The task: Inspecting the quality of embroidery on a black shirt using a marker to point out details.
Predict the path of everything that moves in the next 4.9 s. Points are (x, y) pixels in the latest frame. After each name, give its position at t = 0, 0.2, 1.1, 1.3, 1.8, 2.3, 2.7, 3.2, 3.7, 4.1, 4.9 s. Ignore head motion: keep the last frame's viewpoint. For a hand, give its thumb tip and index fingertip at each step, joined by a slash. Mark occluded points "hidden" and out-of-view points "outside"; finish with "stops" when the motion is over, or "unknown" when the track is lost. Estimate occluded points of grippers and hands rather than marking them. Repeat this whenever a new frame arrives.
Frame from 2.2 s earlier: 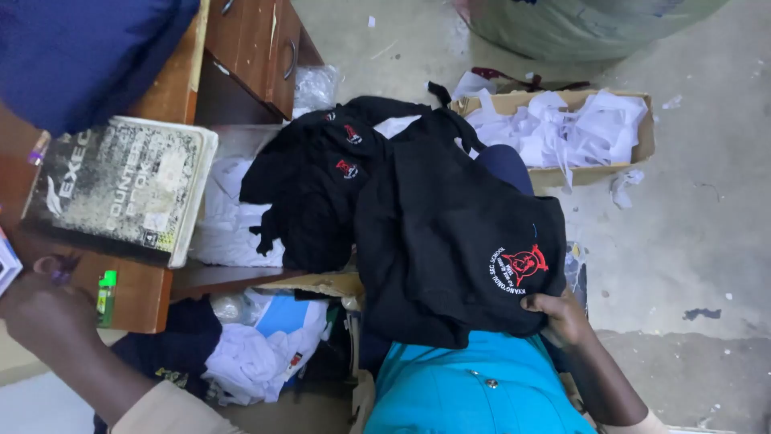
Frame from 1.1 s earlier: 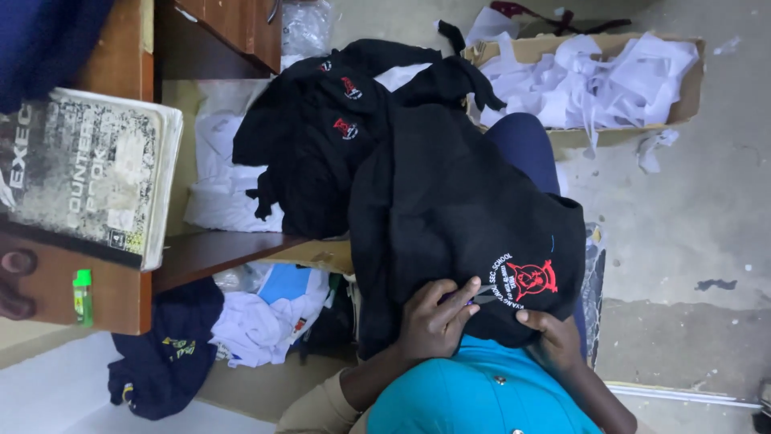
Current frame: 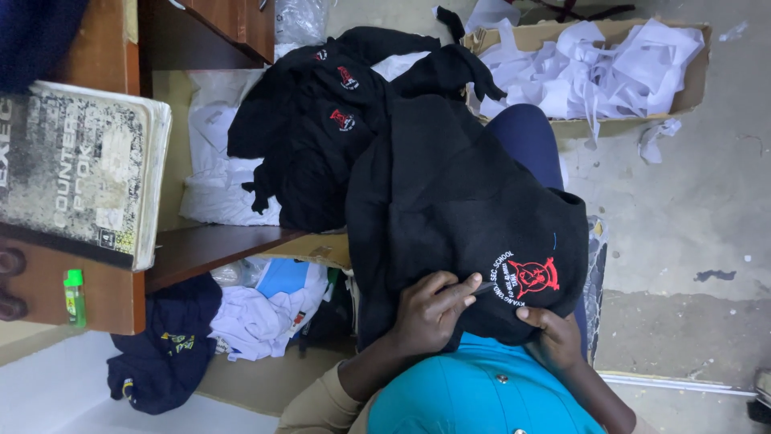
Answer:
purple thread snips: (475, 291) (475, 291) (477, 293) (473, 289) (474, 287) (474, 284) (472, 281) (492, 293) stops
left hand: (469, 296)/(478, 275) (469, 295)/(478, 275) (471, 297)/(480, 279) (472, 298)/(476, 272) (470, 295)/(478, 269) (467, 289)/(476, 268) (468, 288)/(475, 266) (482, 305)/(488, 281) (485, 303)/(491, 280) (481, 300)/(494, 280) (484, 297)/(488, 273)
right hand: (522, 316)/(519, 284) (523, 314)/(519, 282) (525, 323)/(521, 304) (524, 327)/(518, 304) (522, 329)/(514, 310) (520, 329)/(514, 315) (518, 327)/(509, 310) (530, 288)/(525, 264) (530, 289)/(527, 267) (523, 294)/(520, 274) (520, 300)/(515, 280)

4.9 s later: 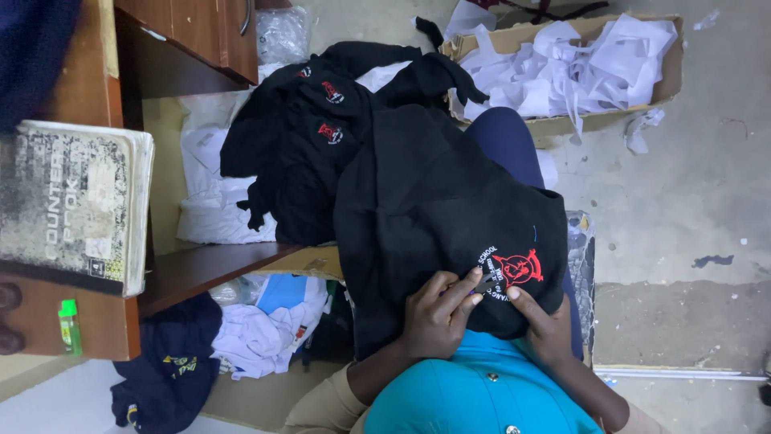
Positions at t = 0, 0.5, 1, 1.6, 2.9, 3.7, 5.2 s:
purple thread snips: (481, 287) (483, 286) (473, 280) (477, 287) (480, 283) (475, 263) (486, 271)
left hand: (476, 296)/(478, 271) (476, 297)/(478, 273) (470, 289)/(468, 265) (476, 298)/(475, 273) (473, 293)/(476, 273) (480, 285)/(495, 262) (482, 282)/(492, 260)
right hand: (513, 295)/(507, 276) (513, 296)/(510, 276) (509, 310)/(510, 271) (516, 300)/(518, 264) (511, 299)/(515, 272) (514, 304)/(520, 273) (512, 308)/(514, 274)

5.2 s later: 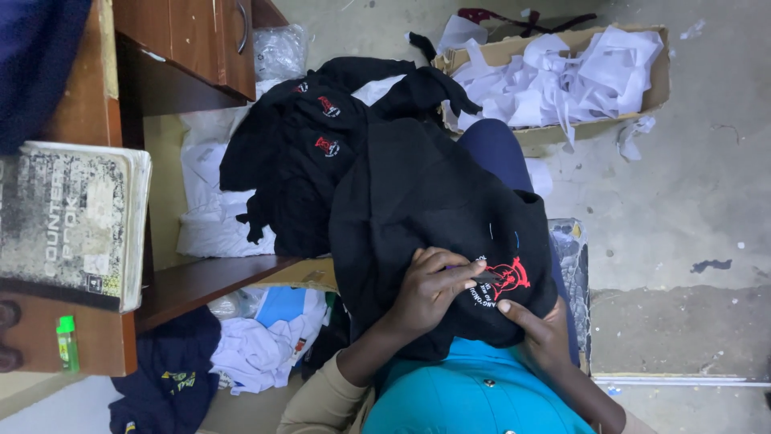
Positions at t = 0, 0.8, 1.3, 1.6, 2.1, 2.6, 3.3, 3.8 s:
purple thread snips: (477, 275) (469, 273) (480, 298) (477, 296) (485, 291) (482, 291) (494, 296) (498, 297)
left hand: (474, 286)/(482, 264) (472, 284)/(482, 265) (484, 306)/(480, 278) (485, 304)/(478, 276) (484, 302)/(482, 278) (483, 297)/(479, 278) (496, 310)/(491, 285) (500, 310)/(496, 284)
right hand: (504, 312)/(505, 278) (503, 310)/(507, 275) (501, 309)/(508, 279) (501, 309)/(507, 282) (502, 304)/(502, 280) (504, 308)/(511, 264) (544, 292)/(526, 274) (537, 294)/(515, 277)

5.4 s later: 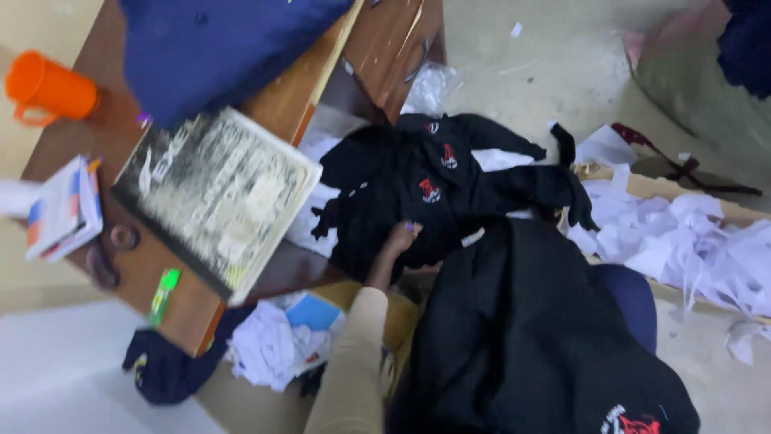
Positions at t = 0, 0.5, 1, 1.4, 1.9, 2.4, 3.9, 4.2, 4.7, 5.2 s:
black sweater with red crest and neck label: (379, 247) (403, 228) (577, 351) outside (579, 399) (558, 380) (575, 381) (572, 378) (567, 376) (565, 374)
purple thread snips: (410, 228) (383, 196) outside outside outside (589, 432) outside outside outside outside
left hand: (427, 227)/(429, 222) (397, 194)/(398, 189) outside outside outside outside/(616, 403) outside outside outside outside

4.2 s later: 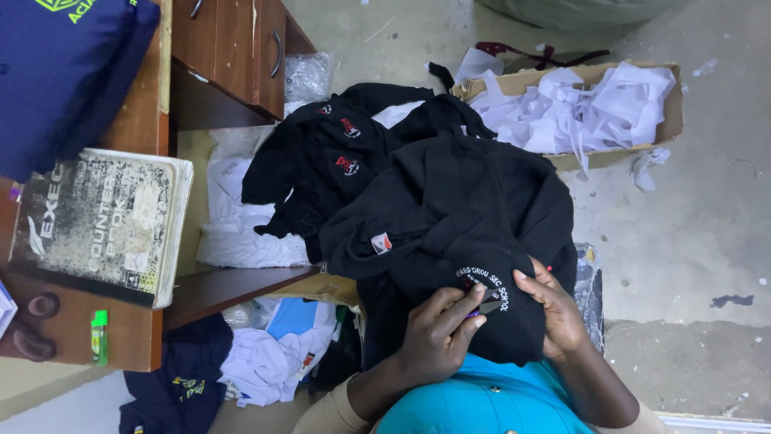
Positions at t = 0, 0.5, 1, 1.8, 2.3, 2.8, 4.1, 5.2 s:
purple thread snips: (477, 304) (478, 303) (480, 307) (479, 299) (476, 299) (472, 281) (465, 303) (470, 299)
left hand: (481, 318)/(482, 288) (474, 314)/(480, 289) (478, 315)/(479, 288) (479, 311)/(476, 282) (476, 308)/(473, 282) (475, 293)/(469, 265) (460, 316)/(464, 289) (459, 307)/(472, 288)
right hand: (518, 278)/(503, 260) (519, 284)/(503, 257) (530, 282)/(515, 260) (531, 281)/(518, 254) (532, 283)/(518, 257) (513, 317)/(500, 275) (535, 283)/(522, 265) (533, 282)/(513, 266)

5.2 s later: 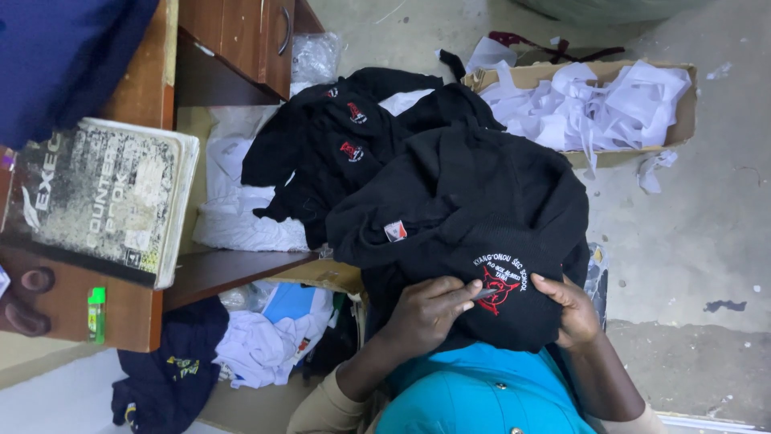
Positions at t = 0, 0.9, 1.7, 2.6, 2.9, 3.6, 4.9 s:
purple thread snips: (479, 294) (475, 292) (463, 279) (465, 278) (467, 280) (476, 281) (458, 284)
left hand: (467, 302)/(482, 284) (470, 300)/(476, 282) (466, 290)/(488, 279) (464, 289)/(485, 282) (463, 284)/(481, 287) (472, 284)/(490, 277) (459, 292)/(473, 281)

